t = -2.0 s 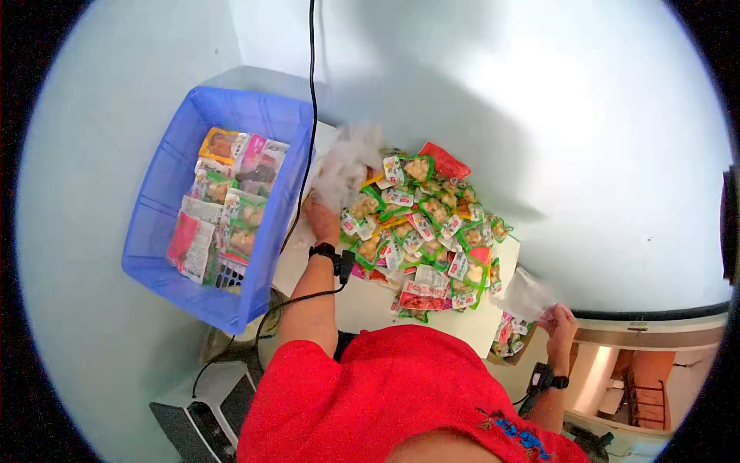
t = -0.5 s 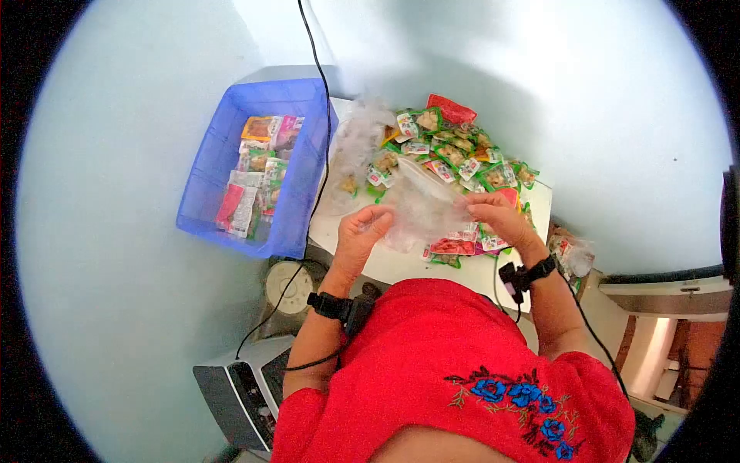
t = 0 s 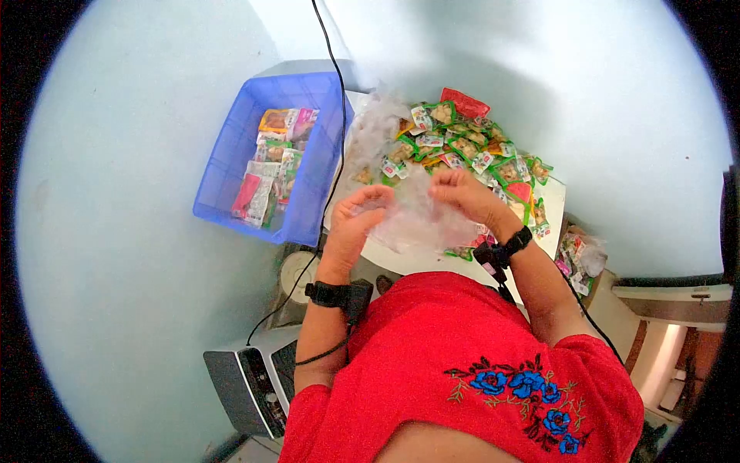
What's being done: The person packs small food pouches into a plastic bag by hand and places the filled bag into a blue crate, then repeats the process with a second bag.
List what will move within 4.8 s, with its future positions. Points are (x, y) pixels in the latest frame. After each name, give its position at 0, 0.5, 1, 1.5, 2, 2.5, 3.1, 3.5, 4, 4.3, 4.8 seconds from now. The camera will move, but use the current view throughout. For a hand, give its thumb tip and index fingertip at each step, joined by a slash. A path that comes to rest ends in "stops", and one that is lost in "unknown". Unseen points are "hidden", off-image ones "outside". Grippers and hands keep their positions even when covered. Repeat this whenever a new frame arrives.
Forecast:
clear plastic zip bag: (414, 215) (410, 186) (410, 189) (408, 216) (401, 212) (370, 214) (387, 215) (398, 223) (387, 230) (394, 237) (416, 236)
left hand: (383, 212)/(388, 195) (366, 196)/(371, 191) (359, 199)/(358, 192) (354, 187)/(366, 192) (362, 213)/(364, 216) (401, 233)/(381, 222) (402, 228)/(394, 227) (408, 231)/(400, 226) (369, 223)/(368, 223) (384, 226)/(382, 228) (411, 224)/(407, 224)
right hand: (432, 189)/(428, 188) (451, 161)/(450, 157) (452, 176)/(450, 172) (455, 208)/(457, 206) (454, 201)/(455, 203) (383, 221)/(391, 223) (397, 218)/(407, 219) (401, 215)/(401, 221) (407, 214)/(409, 221) (415, 227)/(418, 218) (493, 65)/(498, 69)

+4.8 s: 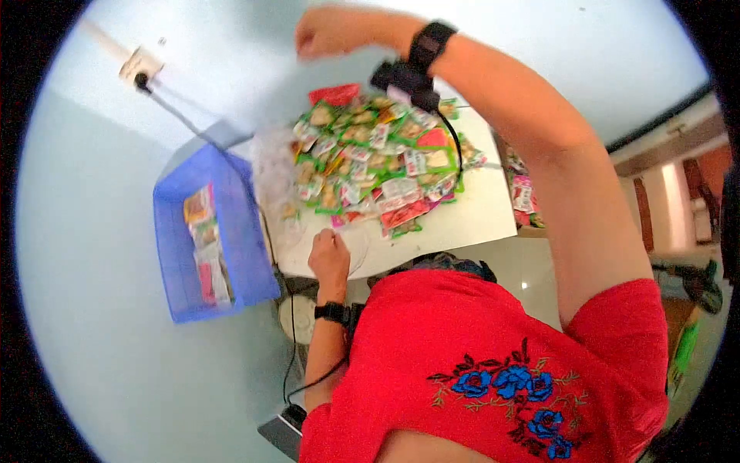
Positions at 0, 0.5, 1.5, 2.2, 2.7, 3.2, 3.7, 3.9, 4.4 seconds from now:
clear plastic zip bag: (347, 243) (339, 240) (344, 243) (328, 250) (322, 254) (321, 255) (323, 255) stops
small green-edged food pouch: hidden (335, 195) (335, 195) (335, 195) (316, 202) (349, 207) (361, 225) (365, 226) (369, 230)
left hand: (336, 235)/(333, 238) (347, 240)/(345, 240) (371, 264)/(367, 243) (360, 268)/(350, 259) (353, 263)/(347, 256) (352, 265)/(342, 254) (354, 262)/(342, 251) stops
right hand: (304, 59)/(315, 56) (359, 250)/(349, 245) (387, 240)/(357, 246) (365, 227)/(355, 232) (322, 216)/(311, 214) (361, 212)/(339, 210) (369, 212)/(354, 196) (366, 217)/(352, 199) (364, 211)/(359, 205)

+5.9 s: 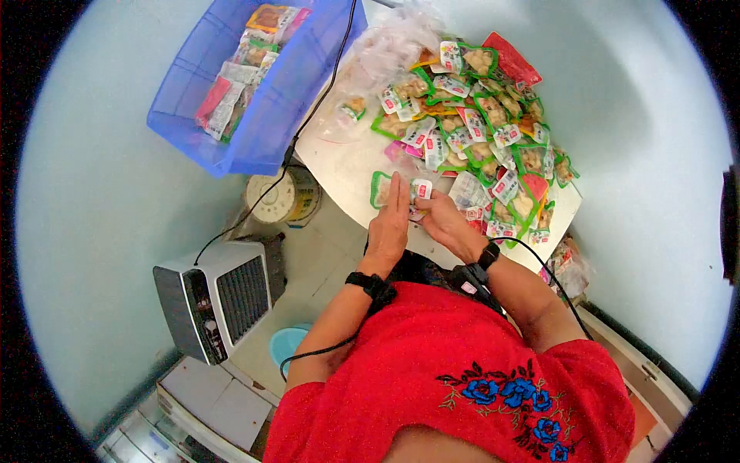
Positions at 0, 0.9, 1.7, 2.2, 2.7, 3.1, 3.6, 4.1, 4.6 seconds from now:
clear plastic zip bag: (370, 185) (370, 194) (371, 188) (373, 186) (385, 194) (394, 203) (390, 201) (387, 197) (380, 195)
small green-edged food pouch: (400, 191) (388, 201) (360, 185) (356, 190) (366, 196) (370, 201) (367, 200) (365, 197) (364, 195)
light green pouch with pale food: (517, 212) (517, 212) (517, 212) (517, 212) (517, 212) (521, 218) (525, 226) (507, 197) (437, 223)
left hand: (395, 218)/(402, 181) (404, 219)/(412, 183) (405, 228)/(425, 195) (399, 224)/(416, 191) (396, 230)/(416, 194) (395, 232)/(420, 195) (401, 236)/(422, 199) stops
right hand: (415, 198)/(412, 190) (406, 198)/(400, 199) (394, 214)/(388, 200) (384, 211)/(380, 201) (381, 219)/(379, 216) (484, 191)/(470, 183) (509, 194)/(509, 191) (524, 196)/(521, 188) (448, 219)/(439, 208)

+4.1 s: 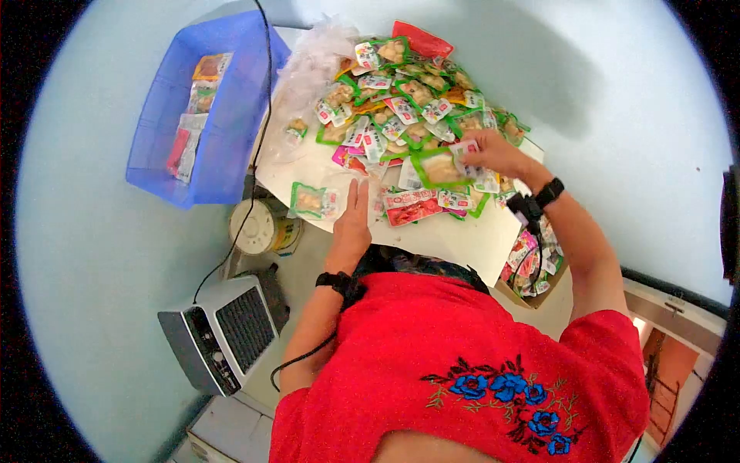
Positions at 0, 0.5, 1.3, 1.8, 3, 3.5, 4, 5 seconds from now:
light green pouch with pale food: (446, 166) (388, 209) (320, 207) (318, 204) stops
red and white food pouch: (412, 206) (412, 206) (412, 206) (423, 196) (389, 206) (338, 191) (328, 183) (322, 173)
right hand: (462, 159)/(458, 153) (395, 202)/(385, 194) (344, 206)/(347, 203) (375, 205)/(375, 200) (401, 213)/(398, 203) (362, 193)/(356, 190) (352, 188)/(345, 191) (387, 194)/(393, 184)

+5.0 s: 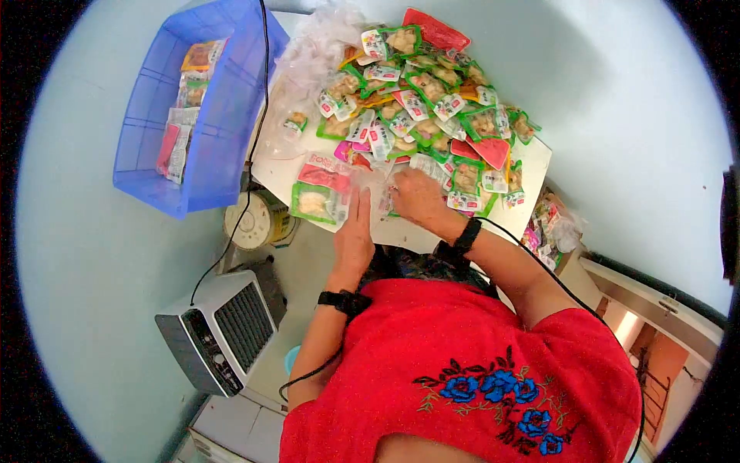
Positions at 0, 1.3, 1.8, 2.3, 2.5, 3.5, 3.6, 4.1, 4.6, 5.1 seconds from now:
pink and white food pouch: (429, 169) (428, 174) (427, 191) (391, 204) (389, 201) (328, 176) (329, 174) (333, 176) (334, 178) (333, 189)
left hand: (362, 231)/(364, 191) (365, 231)/(367, 188) (364, 231)/(367, 185) (357, 226)/(357, 186) (361, 228)/(361, 187) (379, 234)/(376, 192) (377, 234)/(371, 197) (374, 243)/(378, 224) (379, 240)/(380, 232) (316, 246)/(318, 241)
right hand: (395, 195)/(401, 184) (441, 170)/(444, 170) (443, 182)/(439, 186) (402, 196)/(391, 190) (396, 196)/(385, 188) (350, 179)/(341, 173) (353, 180)/(347, 179) (374, 196)/(371, 200) (394, 178)/(392, 165) (382, 184)/(370, 174)

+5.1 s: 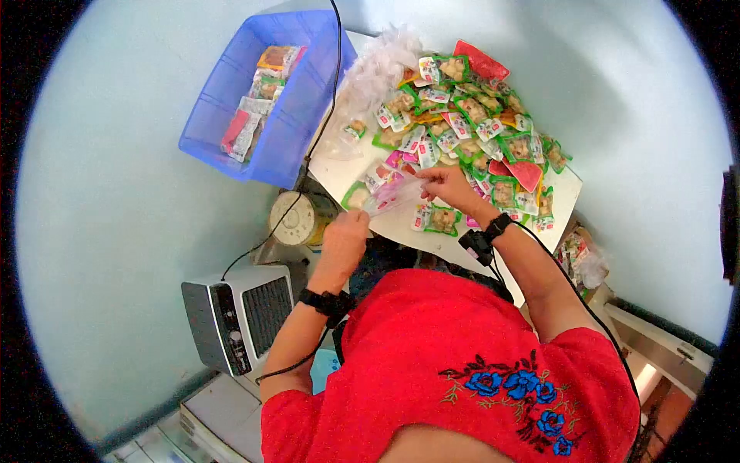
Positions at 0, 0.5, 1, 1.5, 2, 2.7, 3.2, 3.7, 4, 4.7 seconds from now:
clear plastic zip bag: (383, 192) (358, 185) (354, 171) (356, 169) (371, 175) (378, 176) (366, 174) (373, 177) (388, 176) (381, 143)
left hand: (360, 228)/(362, 224) (310, 191)/(318, 180) (316, 168)/(316, 163) (321, 166)/(326, 150) (373, 167)/(379, 150) (370, 175)/(367, 175) (331, 165)/(334, 166) (354, 171)/(359, 157) (372, 170)/(374, 167) (325, 125)/(329, 118)
right hand: (425, 187)/(416, 178) (401, 170)/(400, 164) (400, 163)/(403, 162) (401, 167)/(403, 167) (402, 175)/(401, 172) (382, 189)/(389, 180) (397, 176)/(400, 173) (405, 178)/(408, 172) (405, 176)/(410, 173) (394, 181)/(393, 148)

